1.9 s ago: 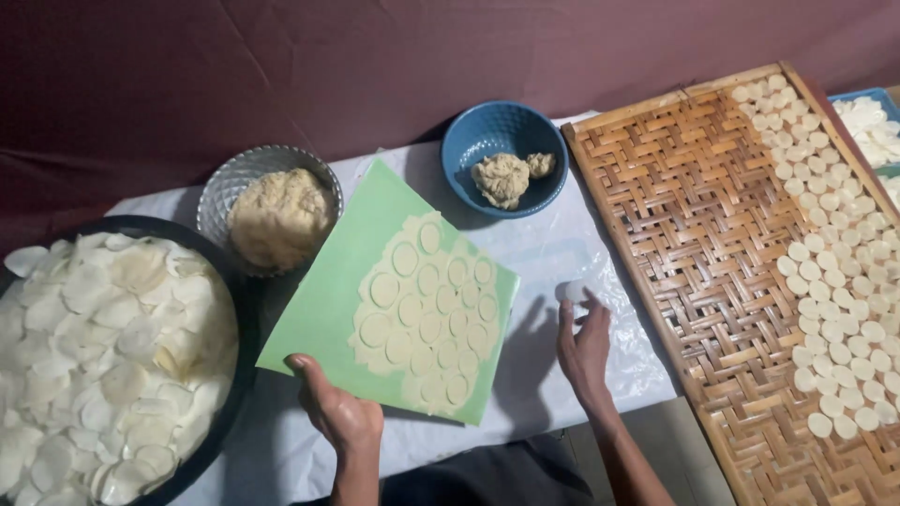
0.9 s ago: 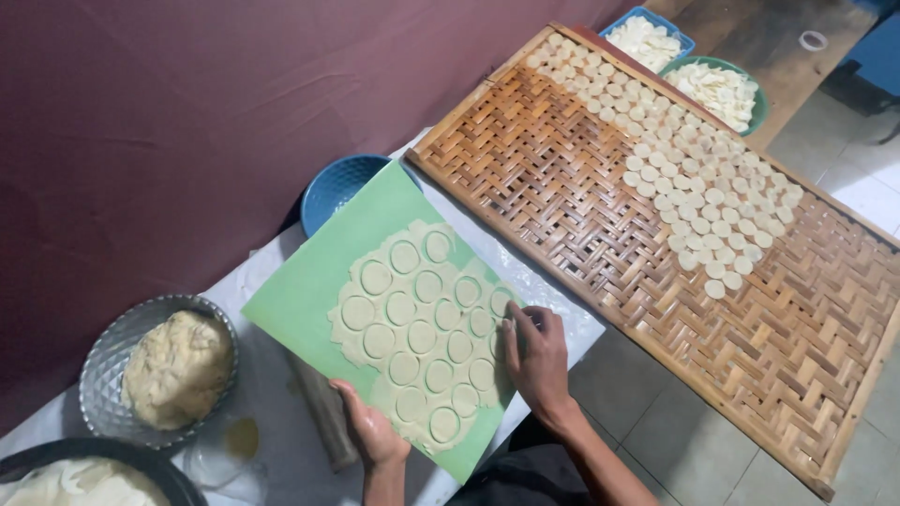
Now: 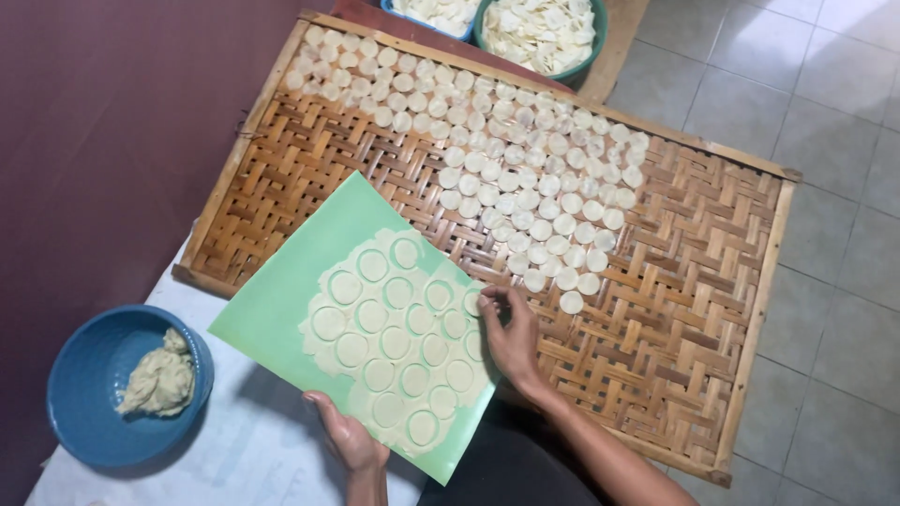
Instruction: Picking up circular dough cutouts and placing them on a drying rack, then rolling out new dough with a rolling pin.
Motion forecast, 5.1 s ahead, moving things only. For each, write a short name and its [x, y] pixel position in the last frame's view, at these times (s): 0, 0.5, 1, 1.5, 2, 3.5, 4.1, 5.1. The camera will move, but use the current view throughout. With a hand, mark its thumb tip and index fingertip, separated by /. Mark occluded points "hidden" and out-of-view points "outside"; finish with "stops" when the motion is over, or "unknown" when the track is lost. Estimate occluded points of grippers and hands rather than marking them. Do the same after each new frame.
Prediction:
green plastic sheet with rolled dough: [368, 323] [386, 320] [402, 320] [378, 322] [371, 319] [377, 318] stops
round dough cutout: [477, 302] [568, 297] [574, 302] stops
round dough cutout: [439, 294] [439, 294] [439, 294] [439, 294] [439, 294] [439, 294] [434, 271] hidden
left hand: [306, 402]/[325, 361] [317, 376]/[342, 348] [315, 377]/[344, 339] [310, 392]/[334, 356] [311, 398]/[330, 360] [306, 383]/[333, 349] [311, 376]/[335, 344] [306, 370]/[333, 345]
right hand: [479, 304]/[482, 293] [560, 297]/[563, 290] [575, 291]/[572, 283] [465, 321]/[464, 307] [457, 315]/[460, 314] [440, 291]/[441, 280] [441, 288]/[444, 281] [445, 241]/[443, 238]

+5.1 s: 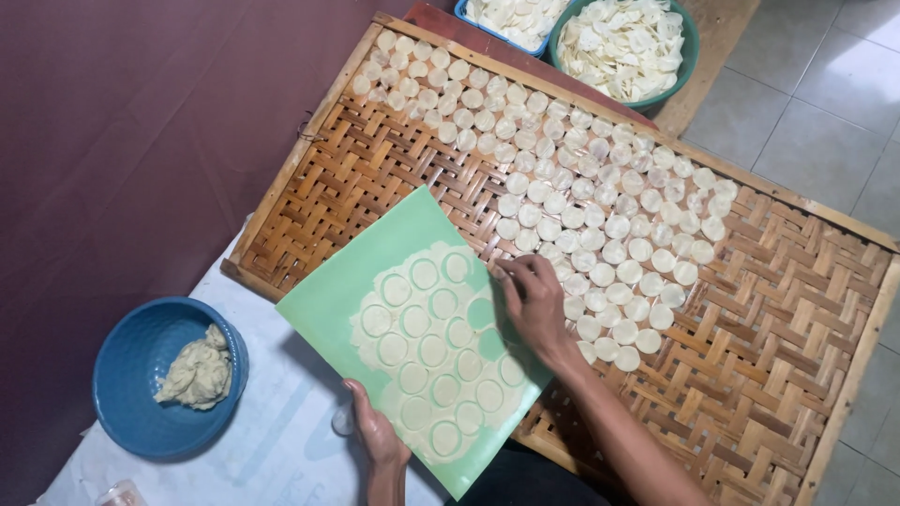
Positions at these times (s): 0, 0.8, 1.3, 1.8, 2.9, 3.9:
green plastic sheet with rolled dough: [420, 337] [425, 346] [429, 350] [435, 351] [433, 347] [441, 358]
round dough cutout: [456, 266] [485, 286] [541, 280] [538, 280] hidden hidden
round dough cutout: [443, 304] [443, 304] [443, 304] [443, 304] [558, 293] hidden
round dough cutout: [425, 274] [425, 274] [425, 274] [425, 274] [425, 274] [446, 297]
left hand: [343, 386]/[371, 359] [345, 392]/[376, 364] [348, 393]/[377, 363] [355, 391]/[383, 363] [354, 388]/[381, 362] [359, 395]/[382, 366]
right hand: [497, 273]/[495, 268] [491, 288]/[493, 281] [543, 282]/[553, 273] [463, 321]/[464, 309] [563, 295]/[568, 289] [452, 294]/[458, 290]

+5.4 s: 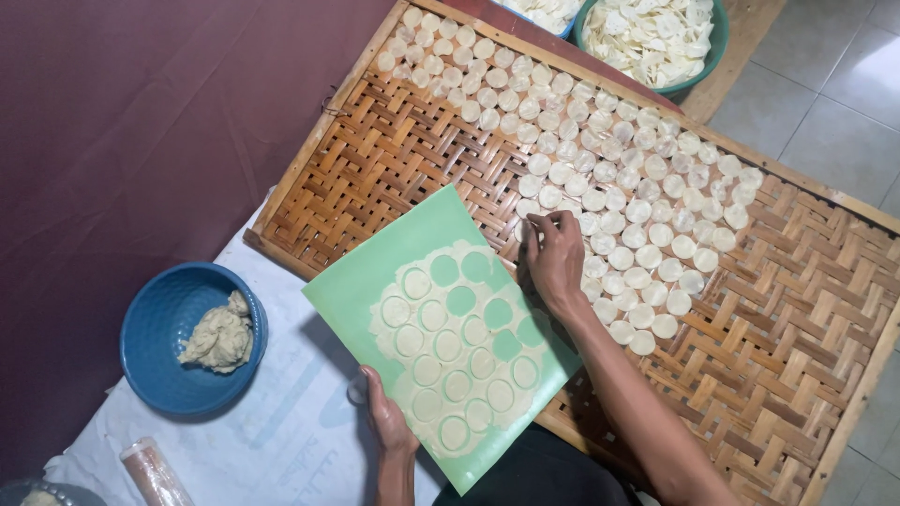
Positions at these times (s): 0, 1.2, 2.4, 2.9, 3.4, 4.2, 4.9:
green plastic sheet with rolled dough: [444, 336] [449, 326] [444, 302] [444, 296] [443, 304] [438, 309] [458, 295]
round dough cutout: [433, 315] [433, 315] [433, 315] [433, 315] [426, 273] [494, 154] hidden
left hand: [362, 374]/[383, 351] [369, 360]/[398, 346] [366, 328]/[400, 314] [362, 326]/[397, 307] [363, 335]/[394, 320] [356, 345]/[387, 330] [374, 326]/[404, 309]
right hand: [528, 226]/[531, 219] [433, 270]/[433, 262] [434, 243]/[428, 234] [437, 270]/[436, 260] [428, 277]/[433, 267] [495, 145]/[501, 148] [405, 268]/[400, 258]

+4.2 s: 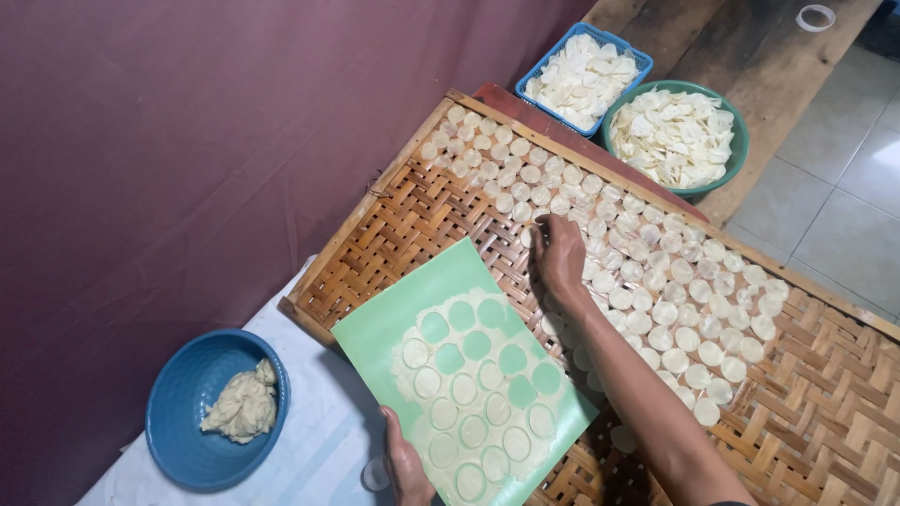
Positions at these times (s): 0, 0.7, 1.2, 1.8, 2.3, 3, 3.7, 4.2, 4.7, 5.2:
green plastic sheet with rolled dough: [464, 381] [486, 370] [495, 378] [462, 386] [463, 389] [481, 377] [482, 374] [481, 378] [468, 379] [468, 376]
round dough cutout: [415, 353] [415, 353] [437, 356] [484, 312] [540, 268] hidden hidden hidden hidden hidden
round dough cutout: [427, 382] [427, 382] [427, 382] [427, 382] [427, 382] [427, 382] [427, 382] [430, 386] [512, 266] hidden
left hand: [381, 413]/[410, 397] [401, 396]/[431, 378] [410, 401]/[445, 389] [384, 415]/[413, 397] [384, 417]/[416, 395] [398, 409]/[431, 390] [402, 407]/[429, 395] [400, 409]/[428, 392] [389, 411]/[416, 393] [390, 408]/[423, 386]
right hand: [531, 224]/[535, 227] [440, 344]/[436, 334] [450, 347]/[452, 341] [490, 304]/[487, 298] [543, 258]/[550, 255] [449, 381]/[450, 377] [447, 382]/[452, 374] [440, 387]/[443, 379] [513, 262]/[515, 264] [513, 264]/[517, 254]

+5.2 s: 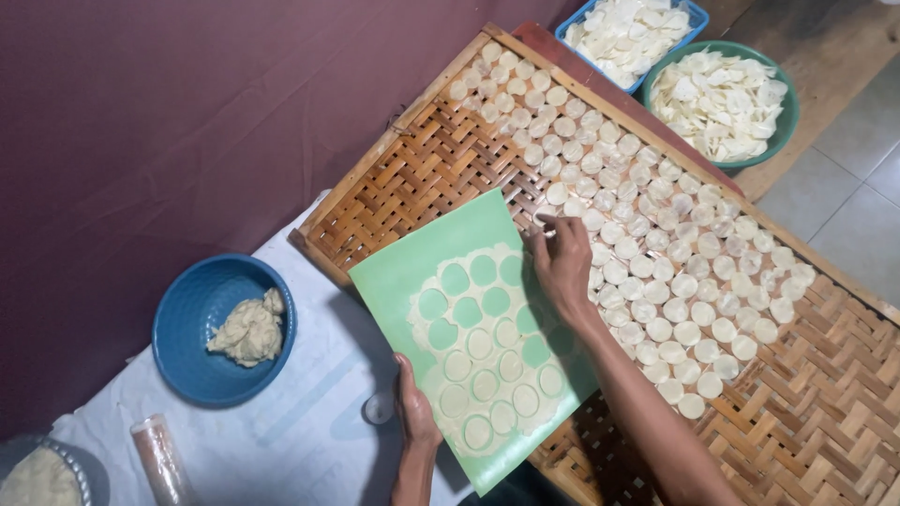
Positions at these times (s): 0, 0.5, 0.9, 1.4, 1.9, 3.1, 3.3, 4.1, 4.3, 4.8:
green plastic sheet with rolled dough: [475, 337] [481, 334] [481, 333] [479, 333] [463, 336] [467, 330] [469, 330] [473, 336] [471, 335] [457, 342]
round dough cutout: [480, 343] [480, 343] [480, 343] [482, 350] [530, 269] hidden hidden hidden hidden hidden
round dough cutout: [457, 365] [457, 365] [457, 365] [457, 365] [457, 365] [457, 365] [457, 365] [457, 365] [458, 378] [544, 274]
left hand: [395, 359]/[428, 342] [399, 361]/[432, 342] [399, 361]/[429, 344] [398, 360]/[429, 343] [385, 364]/[413, 346] [387, 365]/[417, 343] [388, 355]/[423, 342] [391, 366]/[425, 346] [390, 363]/[422, 346] [377, 372]/[408, 351]
right hand: [534, 229]/[538, 219] [490, 348]/[488, 339] [489, 345]/[488, 332] [484, 351]/[490, 341] [533, 266]/[532, 259] [459, 374]/[454, 364] [457, 371]/[452, 359] [453, 377]/[454, 363] [454, 375]/[453, 371] [546, 267]/[550, 264]

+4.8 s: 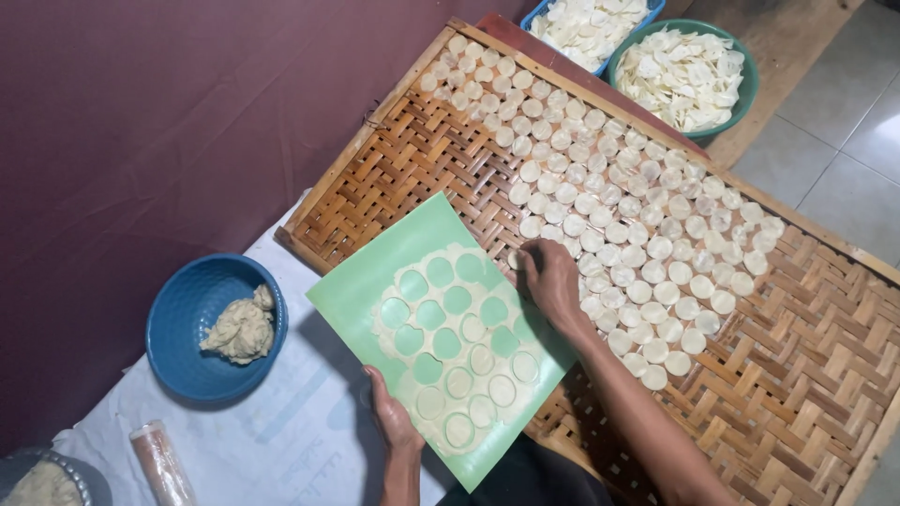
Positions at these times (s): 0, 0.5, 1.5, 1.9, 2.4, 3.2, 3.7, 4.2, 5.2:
green plastic sheet with rolled dough: [442, 337] [440, 327] [442, 336] [433, 333] [436, 335] [426, 326] [426, 326] [424, 324] [405, 302]
round dough cutout: [472, 327] [472, 327] [472, 329] [476, 308] [512, 218] [505, 220] [505, 220] hidden hidden
round dough cutout: [481, 360] [481, 360] [481, 360] [481, 360] [481, 360] [481, 360] [463, 355] [480, 205] hidden
left hand: [363, 373]/[395, 350] [364, 370]/[396, 345] [365, 375]/[395, 349] [357, 376]/[384, 350] [357, 377]/[386, 351] [342, 369]/[373, 346] [341, 369]/[369, 346] [349, 368]/[379, 341] [331, 348]/[359, 325]
right hand: [521, 255]/[525, 252] [515, 271]/[514, 262] [474, 332]/[479, 324] [483, 297]/[479, 294] [520, 213]/[527, 208] [473, 350]/[469, 342] [468, 353]/[470, 348] [479, 204]/[477, 202] [490, 279]/[487, 270]

